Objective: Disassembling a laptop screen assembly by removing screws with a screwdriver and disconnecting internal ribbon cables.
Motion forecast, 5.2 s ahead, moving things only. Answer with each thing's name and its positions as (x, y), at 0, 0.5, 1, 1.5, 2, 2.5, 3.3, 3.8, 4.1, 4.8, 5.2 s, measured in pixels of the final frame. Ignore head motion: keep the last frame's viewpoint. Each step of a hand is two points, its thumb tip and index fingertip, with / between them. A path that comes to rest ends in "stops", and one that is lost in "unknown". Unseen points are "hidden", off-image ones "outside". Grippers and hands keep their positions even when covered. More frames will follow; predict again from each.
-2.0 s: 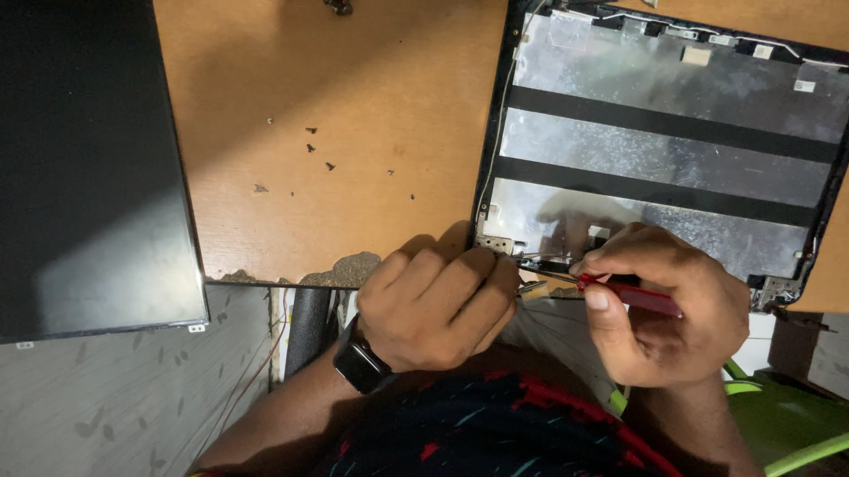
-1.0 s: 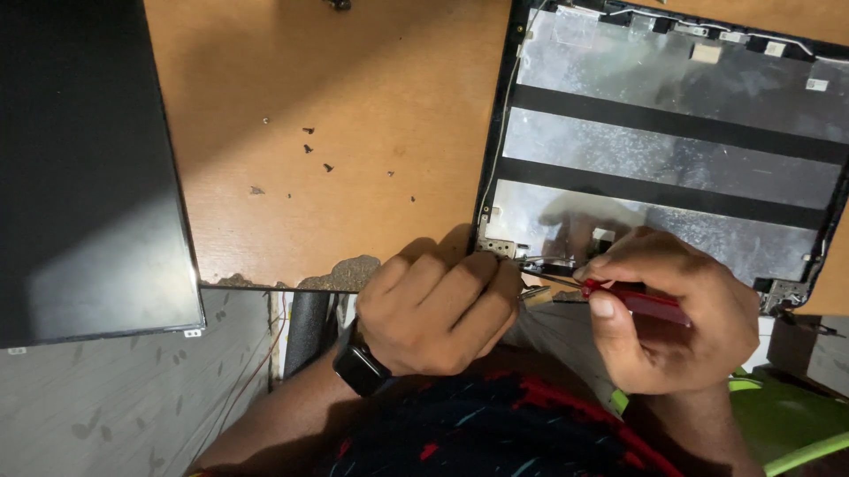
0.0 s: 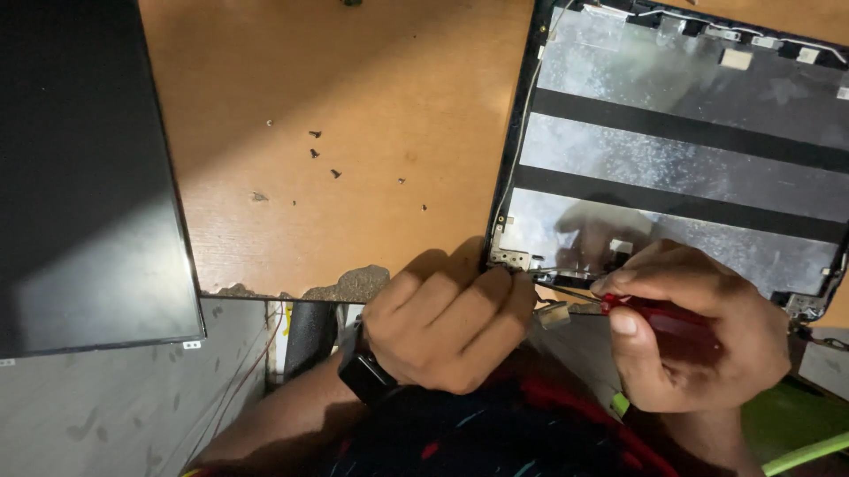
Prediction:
small red-handled screwdriver: (621, 305) (618, 302) (618, 307) (616, 313) (616, 316) (608, 338) (597, 322) (600, 317) (599, 316) (625, 301) (627, 283)
left hand: (523, 288)/(525, 283) (527, 300)/(529, 282) (529, 308)/(531, 285) (522, 306)/(529, 290) (521, 298)/(519, 300) (526, 308)/(516, 300) (530, 311)/(526, 289) (528, 312)/(526, 297) (529, 312)/(524, 298) (528, 300)/(524, 290) (518, 279)/(522, 288)
right hand: (618, 302)/(631, 274) (614, 303)/(621, 279) (614, 302)/(621, 282) (605, 307)/(619, 294) (589, 312)/(611, 292) (580, 335)/(568, 311) (585, 330)/(590, 275) (586, 321)/(586, 281) (578, 326)/(592, 280) (601, 300)/(619, 267) (615, 270)/(643, 256)

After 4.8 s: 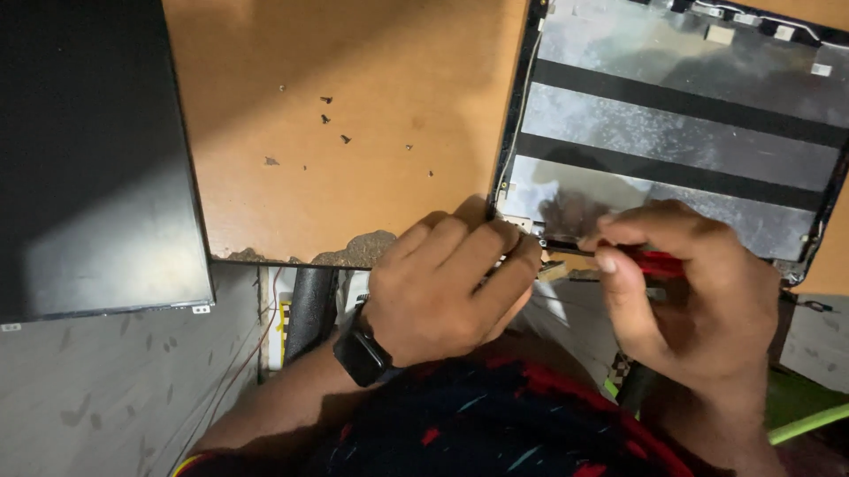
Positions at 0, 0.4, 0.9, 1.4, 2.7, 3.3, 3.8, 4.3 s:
small red-handled screwdriver: (624, 257) (625, 242) (625, 253) (616, 261) (615, 264) (606, 269) (610, 267) (627, 234)
left hand: (534, 254)/(529, 247) (525, 233)/(527, 245) (530, 241)/(526, 250) (535, 250)/(532, 249) (529, 252)/(530, 245) (535, 256)/(531, 247) (534, 250)/(530, 248) (531, 247)/(529, 249)
right hand: (601, 257)/(618, 226) (614, 231)/(640, 215) (609, 244)/(633, 221) (598, 260)/(615, 234) (593, 260)/(608, 238) (591, 268)/(593, 244) (589, 266)/(590, 248) (602, 226)/(632, 208)

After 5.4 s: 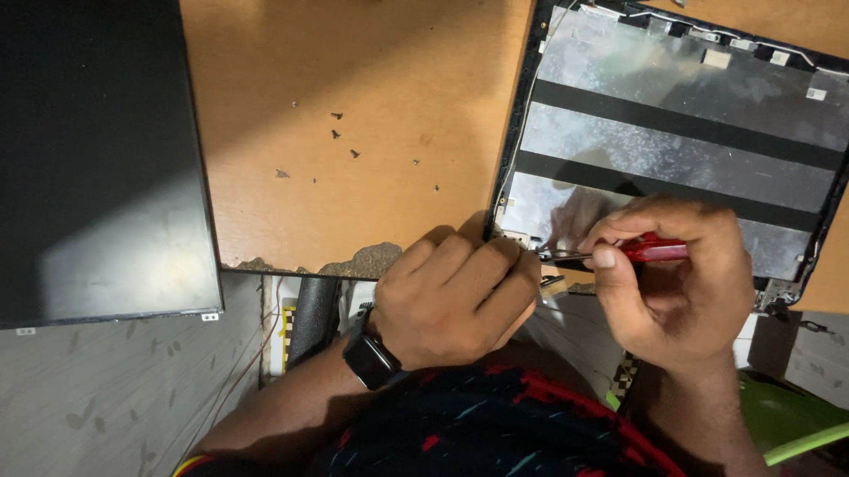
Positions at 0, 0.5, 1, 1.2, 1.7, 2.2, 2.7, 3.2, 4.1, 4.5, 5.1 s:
left hand: (532, 263)/(526, 262) (537, 273)/(528, 261) (535, 275)/(528, 263) (534, 272)/(530, 261) (533, 275)/(527, 261) (534, 274)/(527, 259) (533, 272)/(527, 264) (524, 262)/(524, 267) (519, 256)/(525, 267) (524, 261)/(527, 264) (526, 255)/(512, 280)

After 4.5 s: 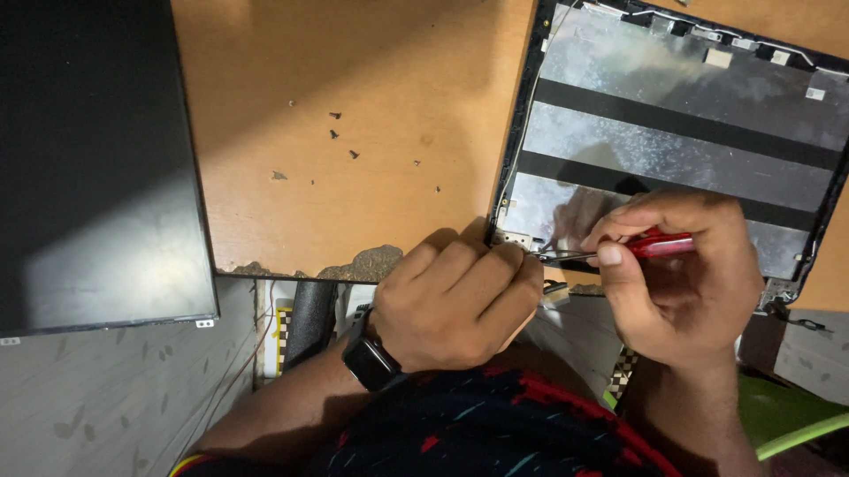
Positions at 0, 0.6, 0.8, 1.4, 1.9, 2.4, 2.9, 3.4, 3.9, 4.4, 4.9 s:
small red-handled screwdriver: (626, 249) (625, 248) (625, 246) (628, 248) (626, 250) (610, 270) (603, 283) (615, 285) (608, 283) (602, 309) (648, 373)
left hand: (528, 264)/(530, 266) (530, 257)/(515, 283) (521, 257)/(513, 283) (516, 252)/(512, 281) (532, 254)/(513, 283) (533, 276)/(532, 258) (534, 298)/(524, 304) (531, 293)/(534, 299) (537, 298)/(523, 299) (529, 303)/(534, 299) (501, 301)/(527, 284)
right hand: (607, 239)/(635, 225) (607, 241)/(634, 220) (609, 235)/(634, 217) (616, 233)/(636, 219) (606, 242)/(634, 222) (592, 273)/(603, 244) (580, 294)/(597, 263) (590, 293)/(616, 264) (585, 286)/(598, 256) (574, 303)/(579, 286) (640, 379)/(650, 337)

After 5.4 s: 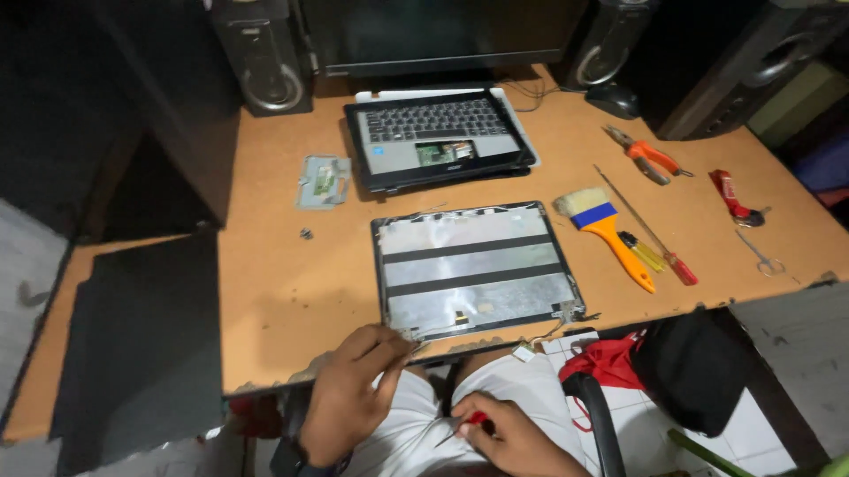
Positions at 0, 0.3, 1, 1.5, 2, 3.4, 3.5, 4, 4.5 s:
small red-handled screwdriver: (472, 420) (477, 404) (525, 394) (489, 339) (426, 322) (462, 339) (455, 338) (423, 332) (432, 336)
left hand: (401, 356)/(410, 350) (392, 360)/(397, 364) (385, 351)/(393, 350) (381, 343)/(382, 327) (366, 340)/(381, 319) (368, 346)/(379, 330) (373, 338)/(380, 320) (373, 329)/(378, 315) (379, 333)/(378, 317)
right hand: (460, 426)/(453, 416) (465, 410)/(460, 402) (511, 404)/(508, 399) (476, 354)/(479, 341) (424, 328)/(426, 318) (464, 344)/(467, 330) (458, 348)/(459, 331) (424, 342)/(424, 331) (433, 344)/(430, 336)

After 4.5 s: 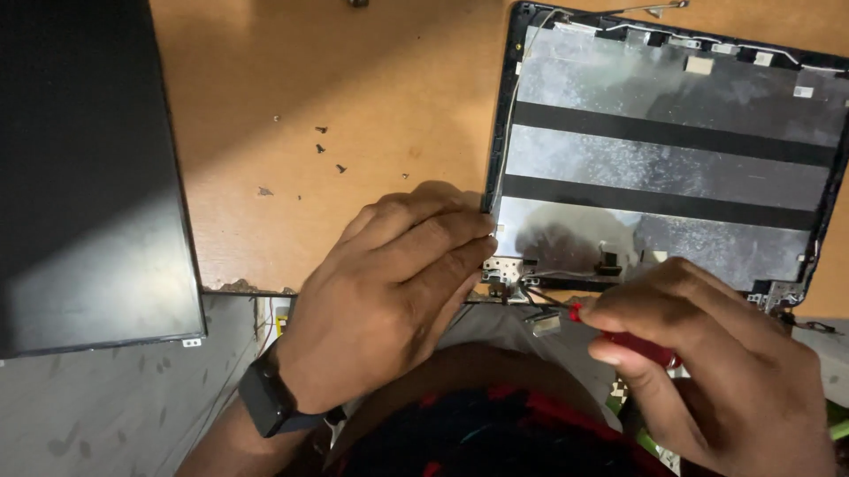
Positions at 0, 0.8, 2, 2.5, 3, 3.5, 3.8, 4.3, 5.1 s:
small red-handled screwdriver: (590, 319) (575, 315) (572, 313) (800, 407) outside outside outside outside hidden
left hand: (486, 272)/(492, 242) (484, 275)/(486, 244) (483, 278)/(487, 246) (469, 317)/(516, 295) (470, 300)/(486, 287) (745, 410)/(759, 375) (778, 321)/(782, 305) (773, 311)/(771, 294) (813, 316)/outside
right hand: (591, 338)/(586, 315) (569, 335)/(568, 312) (569, 335)/(571, 313) (816, 422)/(826, 399) outside outside outside outside outside/(838, 320)

